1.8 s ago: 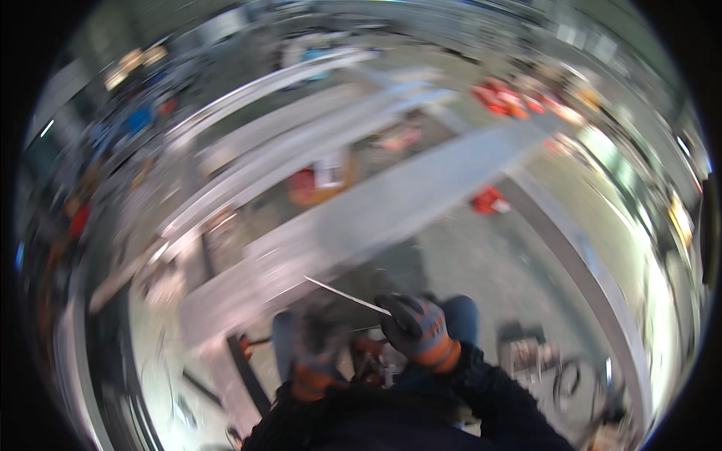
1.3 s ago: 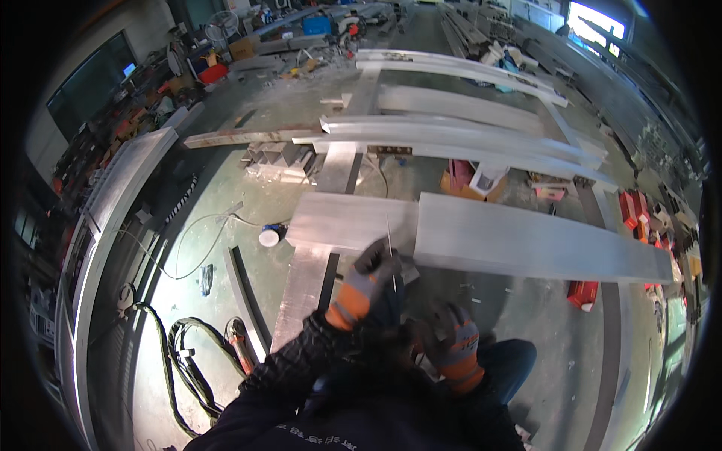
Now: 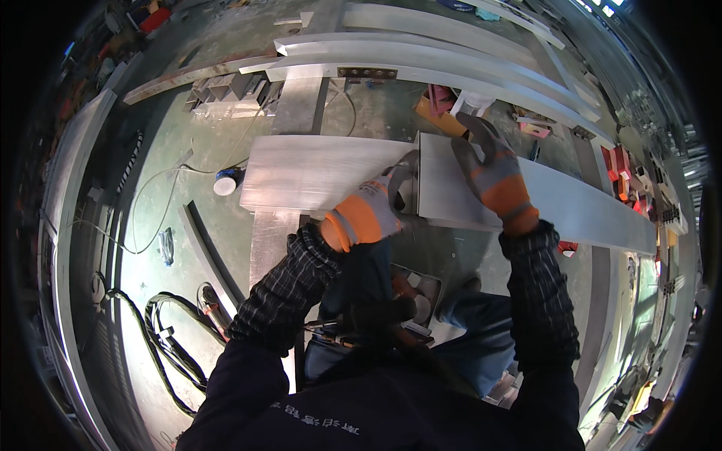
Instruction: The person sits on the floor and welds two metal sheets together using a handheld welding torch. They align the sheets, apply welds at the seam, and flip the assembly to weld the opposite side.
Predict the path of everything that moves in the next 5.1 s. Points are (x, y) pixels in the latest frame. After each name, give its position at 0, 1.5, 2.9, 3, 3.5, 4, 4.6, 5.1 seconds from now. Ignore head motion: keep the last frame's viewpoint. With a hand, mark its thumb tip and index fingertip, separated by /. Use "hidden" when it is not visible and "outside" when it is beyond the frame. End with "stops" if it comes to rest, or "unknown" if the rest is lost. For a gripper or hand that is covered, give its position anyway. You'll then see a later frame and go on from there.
small rectangular metal plate: (417, 175) (356, 168) (340, 173) (342, 173) (340, 164) (341, 162) (352, 162) (421, 174)
long rectangular aluminium tube: (541, 201) (548, 203) (632, 140) (640, 142) (551, 170) (559, 183) (557, 180) (545, 202)
left hand: (408, 220)/(408, 162) (351, 192)/(342, 167) (343, 192)/(326, 162) (344, 189)/(326, 161) (345, 186)/(326, 160) (350, 188)/(328, 163) (358, 193)/(343, 168) (408, 208)/(405, 182)
right hand: (460, 146)/(463, 118) (456, 159)/(467, 150) (560, 195)/(566, 165) (582, 187)/(578, 152) (455, 231)/(455, 215) (456, 168)/(450, 135) (451, 168)/(447, 137) (446, 169)/(447, 138)

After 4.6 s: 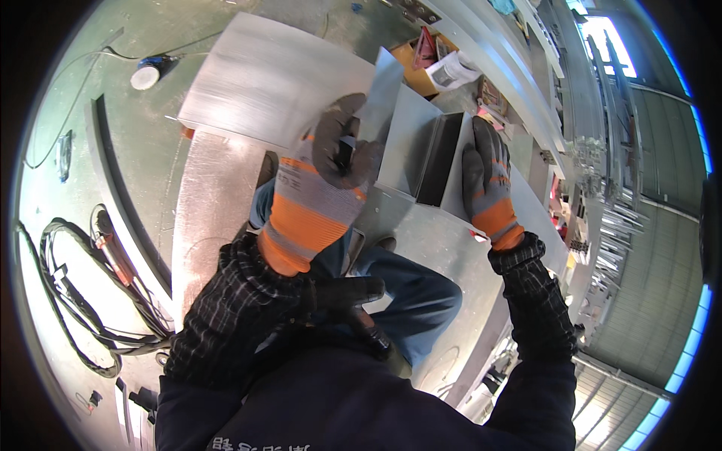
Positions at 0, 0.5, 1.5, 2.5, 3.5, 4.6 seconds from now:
small rectangular metal plate: (380, 107) (432, 148) (437, 153) (435, 155) (442, 153) (432, 157)
long rectangular aluminium tube: (513, 186) (527, 218) (526, 210) (526, 212) (533, 214) (531, 215)
left hand: (373, 153)/(360, 109) (404, 180)/(410, 149) (413, 211)/(434, 128) (400, 196)/(429, 134) (426, 211)/(444, 157) (423, 212)/(429, 148)
right hand: (467, 157)/(476, 122) (458, 153)/(472, 122) (453, 146)/(463, 112) (454, 138)/(458, 112) (459, 132)/(457, 108) (460, 132)/(461, 109)

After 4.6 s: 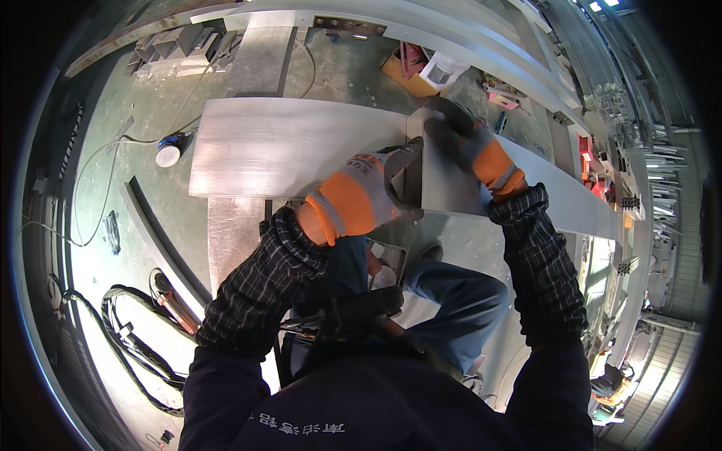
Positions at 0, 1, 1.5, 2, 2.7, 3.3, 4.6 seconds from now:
small rectangular metal plate: (414, 160) (412, 156) (414, 151) (415, 157) (409, 150) (418, 144) (418, 143)
long rectangular aluminium tube: (530, 186) (533, 187) (533, 212) stops
black handheld welding torch with hose: (361, 309) (361, 309) (361, 309) (363, 316) (627, 312) (527, 178) (517, 178)
left hand: (419, 215)/(411, 153) (426, 182)/(418, 160) (428, 181)/(422, 159) (434, 182)/(427, 160) (424, 177)/(415, 152) (426, 182)/(423, 162) (427, 180)/(425, 165)
right hand: (434, 127)/(430, 104) (433, 128)/(427, 104) (486, 184)/(486, 154) (391, 332)/(377, 326) (582, 359)/(588, 316) (505, 242)/(512, 201) (513, 232)/(496, 198)

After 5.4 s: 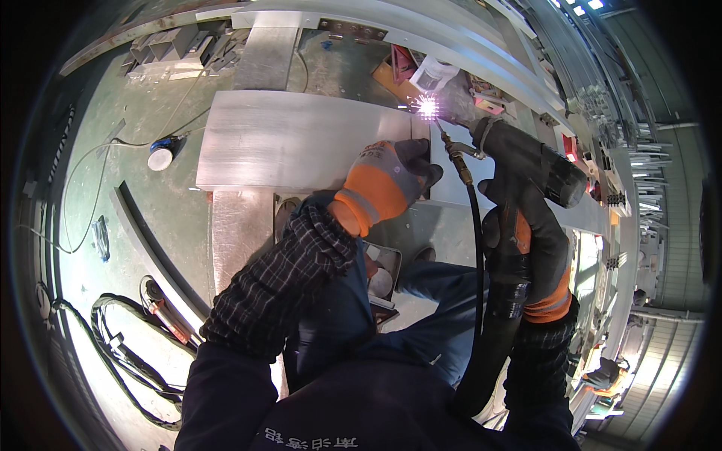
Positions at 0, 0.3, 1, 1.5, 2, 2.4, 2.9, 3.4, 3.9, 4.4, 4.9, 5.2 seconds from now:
small rectangular metal plate: (421, 141) (422, 142) (421, 147) (418, 160) (419, 164) (419, 162) (420, 152) stops
black handheld welding torch with hose: (523, 165) (525, 172) (581, 241) (568, 286) (546, 288) (534, 285) (537, 292) (587, 277) (631, 234) (382, 288) (387, 347) (392, 349)
left hand: (435, 174)/(431, 160) (434, 170)/(432, 156) (418, 199)/(410, 149) (405, 194)/(407, 141) (415, 201)/(433, 140) (413, 200)/(424, 143) (384, 172)/(391, 132) (422, 187)/(420, 161) (453, 210)/(442, 187) (399, 339)/(410, 292) (354, 346)/(373, 330) (357, 344)/(375, 328)
right hand: (525, 207)/(496, 190) (509, 223)/(496, 189) (574, 272)/(546, 241) (565, 307)/(537, 273) (535, 325)/(513, 273) (522, 328)/(509, 278) (526, 326)/(504, 280) (580, 311)/(551, 269) (606, 275)/(603, 225) (471, 309)/(465, 265) (461, 149)/(465, 141) (454, 152)/(452, 144)

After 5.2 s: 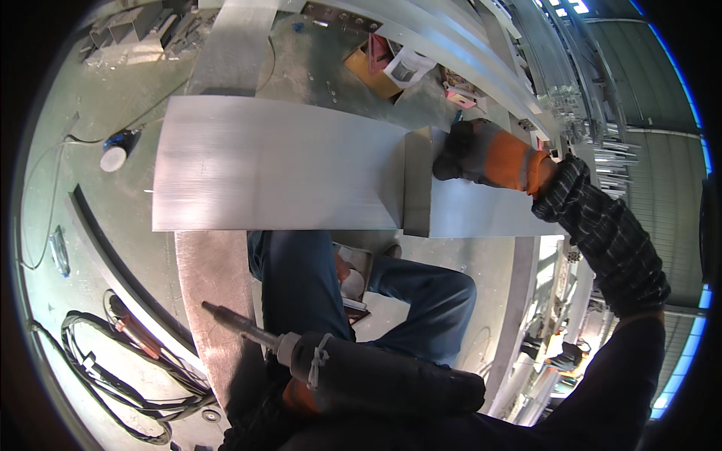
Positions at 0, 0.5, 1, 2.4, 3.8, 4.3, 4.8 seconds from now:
black handheld welding torch with hose: (384, 378) (451, 290) (552, 266) (533, 221) (529, 222) (529, 230) (528, 237)
left hand: (343, 369)/(358, 350) (426, 332)/(439, 303) (528, 330)/(537, 295) (456, 216)/(459, 211) (442, 202)/(465, 200) (466, 231)/(470, 213) (460, 221)/(467, 206)
right hand: (445, 170)/(442, 160) (494, 355)/(476, 326) (510, 314)/(507, 286) (545, 272)/(502, 263) (541, 274)/(494, 280) (540, 282)/(496, 283) (538, 289)/(496, 288)

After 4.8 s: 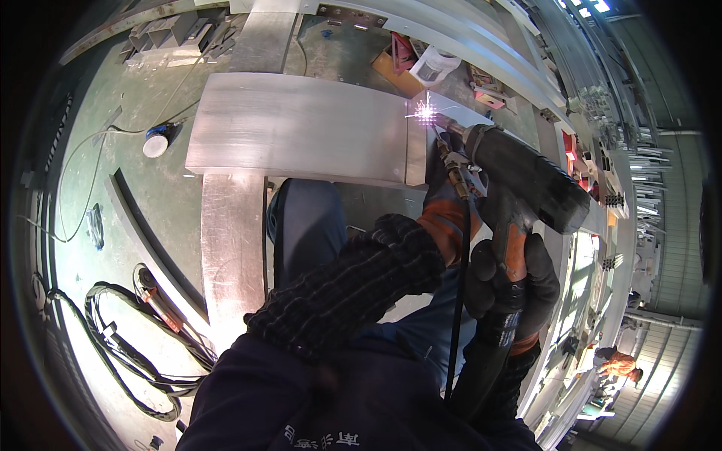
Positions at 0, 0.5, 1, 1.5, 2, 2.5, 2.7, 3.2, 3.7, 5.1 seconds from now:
black handheld welding torch with hose: (523, 178) (524, 187) (523, 197) (525, 207) (523, 216) (523, 226) (522, 231) (519, 243) (518, 254) (524, 161)
left hand: (475, 195)/(483, 183) (476, 202)/(478, 188) (466, 190)/(464, 171) (464, 266)/(476, 245) (438, 198)/(460, 203) (448, 206)/(461, 211) (447, 210)/(460, 217) (445, 221)/(459, 229) (442, 229)/(459, 235) (458, 241)/(467, 201)
right hand: (544, 238)/(496, 233) (543, 245)/(496, 241) (541, 253)/(494, 255) (540, 263)/(490, 250) (538, 274)/(493, 269) (537, 284)/(490, 258) (536, 288)/(491, 266) (535, 303)/(487, 299) (531, 310)/(484, 297) (543, 213)/(499, 209)

